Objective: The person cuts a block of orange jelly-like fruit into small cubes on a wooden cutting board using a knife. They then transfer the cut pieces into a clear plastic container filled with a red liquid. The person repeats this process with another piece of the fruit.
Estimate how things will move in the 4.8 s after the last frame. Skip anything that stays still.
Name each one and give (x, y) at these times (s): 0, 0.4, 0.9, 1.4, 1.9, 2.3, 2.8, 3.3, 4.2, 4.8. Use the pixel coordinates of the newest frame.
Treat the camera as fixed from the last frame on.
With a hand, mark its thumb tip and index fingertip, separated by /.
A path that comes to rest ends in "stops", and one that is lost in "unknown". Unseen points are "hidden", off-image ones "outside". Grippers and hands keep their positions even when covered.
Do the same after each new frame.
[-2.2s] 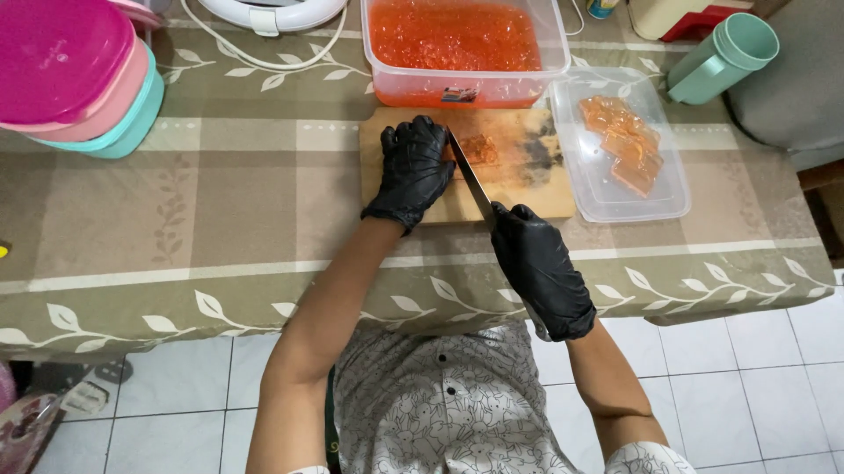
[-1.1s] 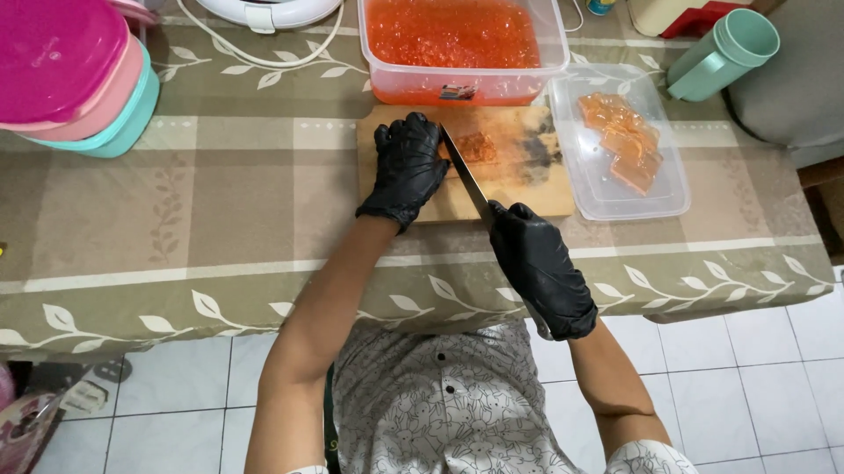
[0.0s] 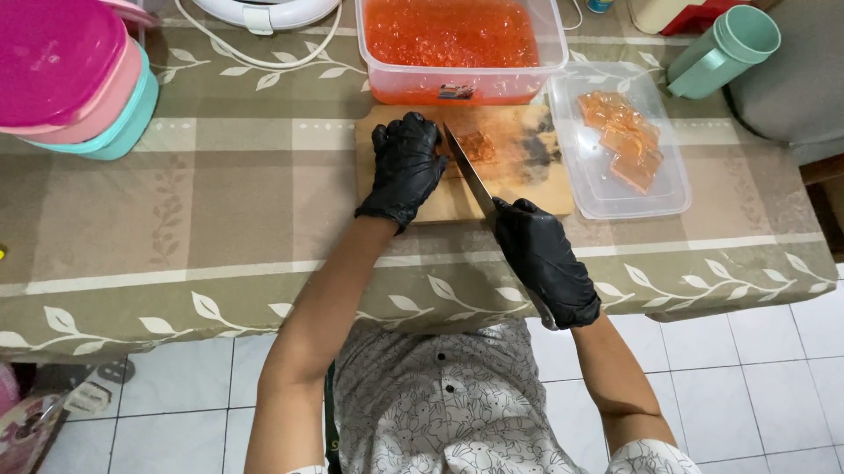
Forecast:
steel kitchen knife: (489, 211) (500, 188) (473, 191) (469, 183) stops
bunch of diced orange jelly: (470, 147) (470, 147) (466, 145) (471, 145) (466, 146) (463, 147) (468, 146) (463, 147) (478, 70) (466, 140)
left hand: (444, 155)/(434, 125) (439, 108)/(439, 95) (453, 153)/(448, 128) (453, 136)/(448, 129) (439, 141)/(440, 124) (449, 155)/(447, 125) (454, 162)/(447, 128) (462, 154)/(447, 116) (486, 75)/(477, 56) (456, 19)/(471, 5)
right hand: (491, 223)/(495, 207) (513, 213)/(503, 182) (488, 185)/(477, 177) (491, 165)/(493, 160) (453, 137)/(462, 119) (491, 134)/(479, 119) (485, 148)/(480, 116) (464, 148)/(467, 127) (496, 73)/(484, 50) (486, 14)/(479, 6)

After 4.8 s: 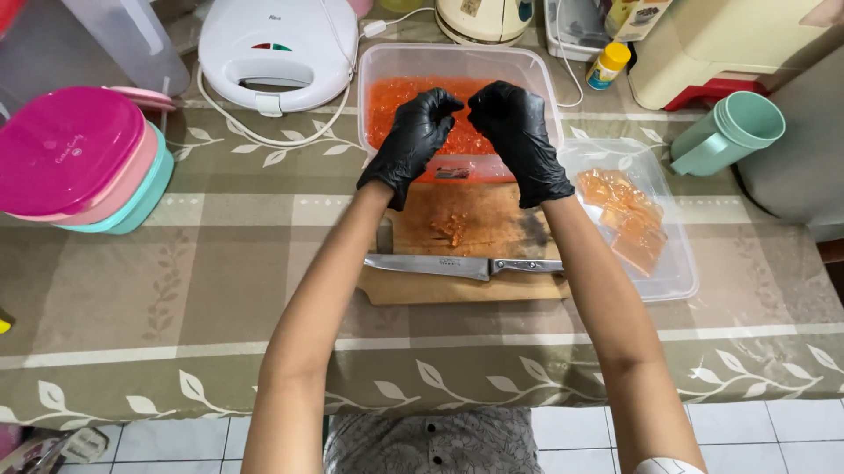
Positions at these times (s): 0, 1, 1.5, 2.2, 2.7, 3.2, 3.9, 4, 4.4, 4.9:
bunch of diced orange jelly: (452, 228) (452, 228) (452, 228) (452, 228) (448, 228) (452, 225) (454, 220) (453, 220) (457, 206) (462, 114)
left hand: (448, 116)/(462, 104) (440, 123)/(448, 98) (435, 123)/(453, 104) (455, 209)/(459, 180) (454, 239)/(452, 200) (455, 228)/(445, 196) (448, 228)/(441, 186) (452, 225)/(449, 191) (470, 217)/(457, 191) (451, 116)/(460, 110)
right hand: (477, 112)/(470, 106) (475, 198)/(464, 189) (481, 218)/(469, 211) (465, 252)/(459, 210) (458, 234)/(452, 211) (449, 228)/(449, 211) (446, 216)/(455, 209) (452, 216)/(458, 206) (458, 219)/(458, 194) (477, 123)/(467, 109)

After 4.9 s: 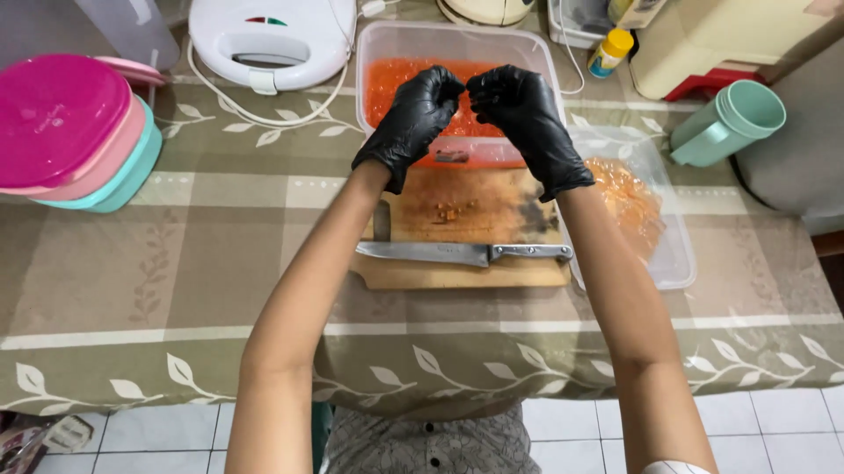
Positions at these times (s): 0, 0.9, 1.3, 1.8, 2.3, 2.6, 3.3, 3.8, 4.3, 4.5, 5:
bunch of diced orange jelly: (466, 95) (447, 213) (447, 213) (447, 213) (447, 213) hidden hidden hidden hidden hidden hidden
left hand: (452, 99)/(462, 92) (449, 115)/(460, 102) (442, 199)/(447, 177) (447, 213)/(451, 185) (425, 187)/(433, 174) (416, 184)/(421, 171) (419, 185)/(421, 169) (412, 187)/(417, 175) (417, 189)/(421, 174) stops
right hand: (479, 106)/(470, 91) (481, 140)/(464, 130) (466, 197)/(463, 179) (467, 193)/(469, 176) (442, 213)/(430, 198) (453, 220)/(442, 217) (440, 201)/(452, 205) (459, 155)/(469, 155) (457, 108)/(449, 100) (463, 112)/(451, 105) (481, 219)/(470, 214)

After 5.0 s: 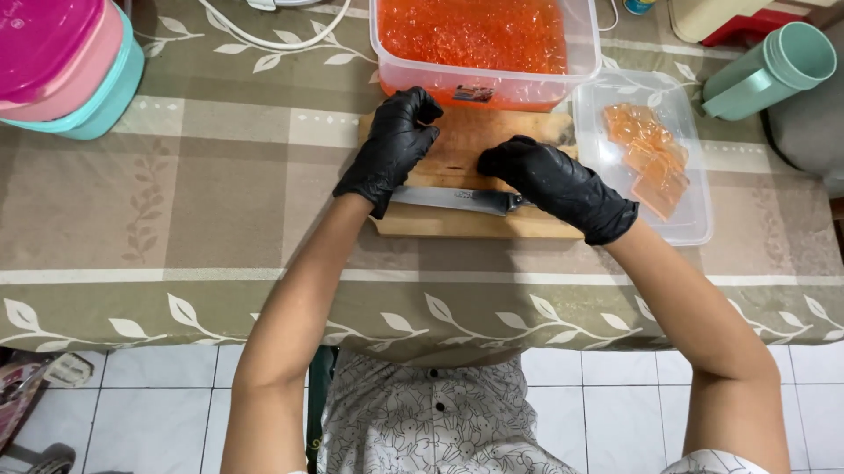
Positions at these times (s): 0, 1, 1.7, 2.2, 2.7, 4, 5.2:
left hand: (438, 127)/(439, 109) (432, 126)/(437, 113) (462, 138)/(469, 124) (502, 165)/(517, 156) (507, 160)/(525, 155) (499, 27)/(514, 17) (491, 15)/(493, 16)
right hand: (503, 165)/(491, 159) (496, 135)/(492, 127) (536, 59)/(521, 59) (664, 152)/(654, 143) (686, 165)/(672, 153) (691, 184)/(682, 169) (684, 186)/(678, 174)

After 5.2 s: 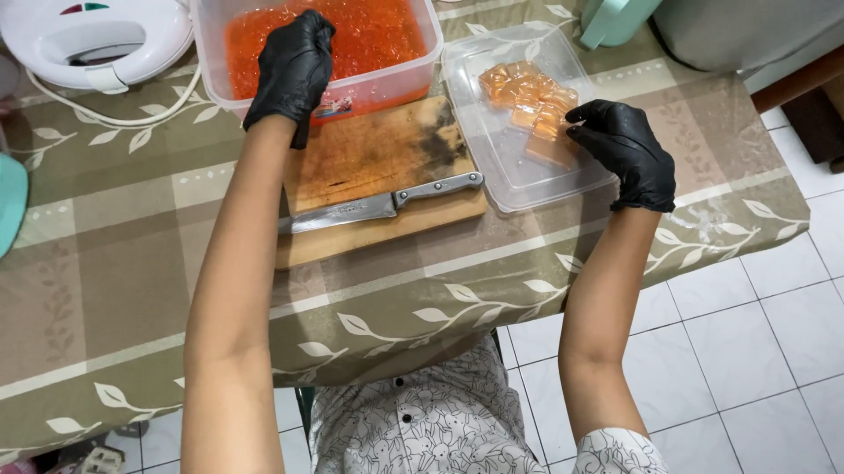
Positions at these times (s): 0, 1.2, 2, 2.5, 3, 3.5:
flat orange jelly slab: (553, 147) (549, 145) (547, 140) (453, 139) (337, 147) (352, 176)
left hand: (323, 30)/(330, 29) (534, 153)/(545, 126) (554, 127)/(559, 106) (450, 135)/(455, 110) (321, 149)/(318, 137) (332, 185)/(335, 176)
right hand: (573, 132)/(567, 120) (556, 164)/(564, 139) (556, 146)/(559, 139) (459, 143)/(462, 133) (353, 157)/(358, 143) (364, 162)/(366, 161)

